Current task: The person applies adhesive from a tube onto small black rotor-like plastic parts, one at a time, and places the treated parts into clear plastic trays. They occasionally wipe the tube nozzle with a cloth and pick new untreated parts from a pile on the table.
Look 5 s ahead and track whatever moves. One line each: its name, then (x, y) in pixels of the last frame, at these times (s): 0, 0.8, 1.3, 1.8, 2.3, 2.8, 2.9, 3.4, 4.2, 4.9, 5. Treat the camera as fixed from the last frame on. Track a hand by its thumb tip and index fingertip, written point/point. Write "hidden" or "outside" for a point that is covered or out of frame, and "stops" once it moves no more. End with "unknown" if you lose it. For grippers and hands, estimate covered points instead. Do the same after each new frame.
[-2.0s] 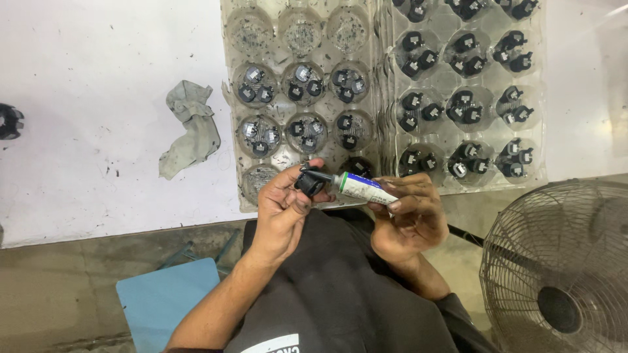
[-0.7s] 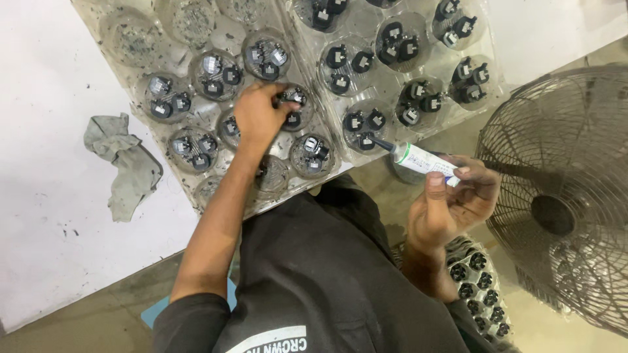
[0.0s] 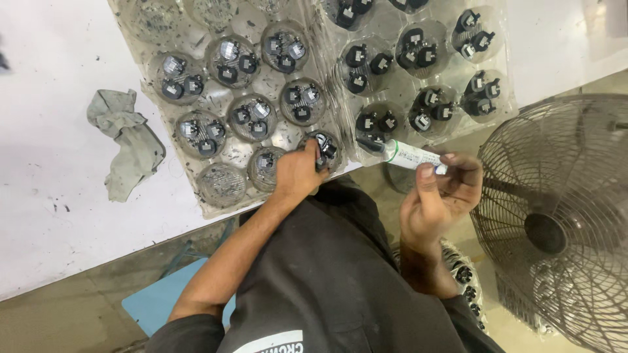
white and blue adhesive tube: (410, 157) (357, 194) (345, 196) (345, 194) (341, 194) (347, 188) (347, 188) (353, 173) (451, 137) (479, 128) (472, 124)
small black plastic rotor part: (319, 160) (278, 180) (274, 179) (272, 175) (282, 178) (288, 185) (288, 184) (287, 173) (303, 158) hidden hidden
left hand: (328, 168)/(313, 153) (294, 189)/(272, 158) (279, 184)/(264, 159) (281, 185)/(261, 155) (285, 195)/(279, 155) (283, 204)/(295, 164) (282, 202)/(294, 163) (285, 189)/(289, 156) (312, 165)/(297, 154) (326, 159)/(332, 139) (320, 160)/(320, 142)
right hand: (428, 165)/(451, 160) (364, 206)/(394, 210) (348, 204)/(378, 214) (347, 201)/(377, 211) (351, 200)/(379, 208) (350, 197)/(383, 207) (351, 195)/(383, 206) (362, 181)/(391, 183) (464, 147)/(497, 145) (496, 135)/(521, 127) (484, 131)/(508, 120)

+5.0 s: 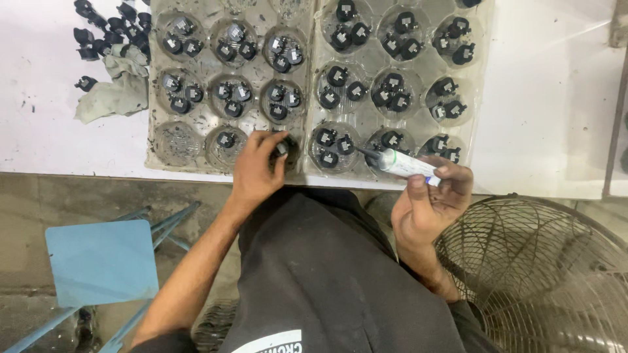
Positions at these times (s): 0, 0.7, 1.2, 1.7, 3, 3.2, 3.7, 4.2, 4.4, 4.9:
white and blue adhesive tube: (406, 166) (366, 195) (360, 205) (356, 204) (350, 199) (372, 182) (377, 187) (386, 171) (387, 161) (371, 172)
small black plastic rotor part: (281, 148) (295, 182) (291, 179) (287, 175) (290, 193) (274, 142) (285, 161) (289, 163) (289, 163) hidden
small black plastic rotor part: (282, 140) (282, 140) (282, 140) (282, 140) (282, 140) (282, 140) (282, 140) (285, 140) (286, 138) (260, 146)
left hand: (278, 160)/(282, 141) (308, 187)/(290, 163) (295, 187)/(285, 159) (293, 185)/(280, 155) (279, 212)/(297, 175) (276, 153)/(261, 129) (278, 168)/(285, 153) (293, 146)/(279, 138) (292, 141)/(282, 129) (273, 163)/(262, 125)
right hand: (414, 176)/(438, 173) (371, 209)/(399, 209) (365, 210)/(388, 228) (365, 216)/(384, 226) (359, 208)/(378, 214) (381, 190)/(407, 191) (387, 196)/(417, 196) (399, 180)/(425, 179) (398, 171)/(425, 170) (378, 179)/(408, 177)

